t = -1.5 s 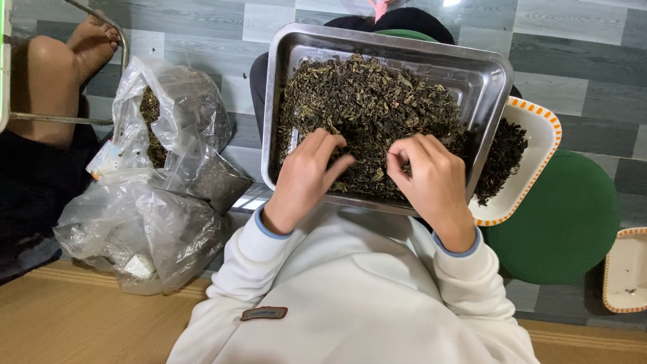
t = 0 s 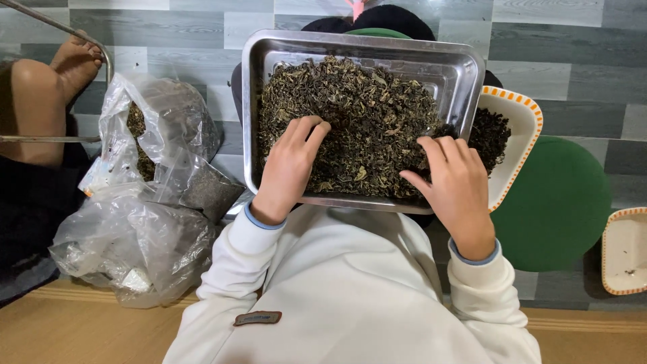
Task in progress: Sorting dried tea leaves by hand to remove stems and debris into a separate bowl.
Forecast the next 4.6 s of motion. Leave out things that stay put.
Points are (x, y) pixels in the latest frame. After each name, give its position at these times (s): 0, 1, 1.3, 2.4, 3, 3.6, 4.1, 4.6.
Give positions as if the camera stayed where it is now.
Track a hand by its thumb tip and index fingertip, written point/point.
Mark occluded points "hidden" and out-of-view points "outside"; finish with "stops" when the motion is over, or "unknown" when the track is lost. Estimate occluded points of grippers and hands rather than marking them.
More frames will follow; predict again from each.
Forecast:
left hand: (310, 138)/(327, 129) (311, 134)/(315, 125) (307, 133)/(308, 127) (309, 147)/(300, 150) (314, 155)/(308, 156) (314, 154)/(310, 154) (314, 156)/(310, 157) (320, 159)/(314, 160)
right hand: (403, 170)/(422, 143) (371, 149)/(374, 144) (335, 149)/(336, 142) (328, 147)/(327, 143) (336, 150)/(337, 148) (341, 154)/(340, 152) (340, 154)/(341, 154) (342, 152)/(344, 158)

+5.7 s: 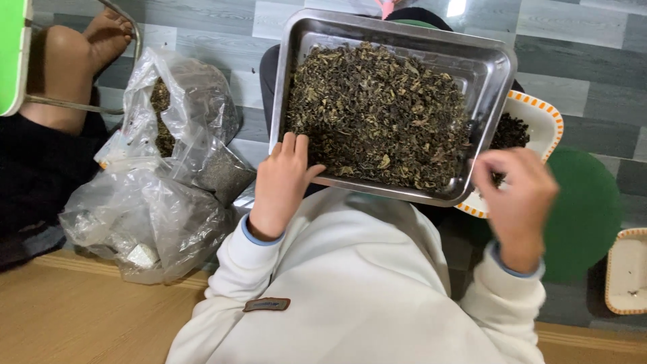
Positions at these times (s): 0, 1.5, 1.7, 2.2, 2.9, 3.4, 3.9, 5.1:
left hand: (324, 168)/(304, 149) (376, 125)/(376, 118) (372, 136)/(373, 120) (367, 153)/(362, 132) (401, 151)/(417, 121) (399, 90)/(419, 79) (374, 139)/(369, 133) (365, 153)/(370, 130)
right hand: (479, 159)/(479, 164) (422, 112)/(427, 96) (412, 144)/(421, 121) (426, 133)/(428, 119) (436, 151)/(448, 133) (425, 144)/(435, 134) (410, 141)/(418, 131) (406, 123)/(410, 125)

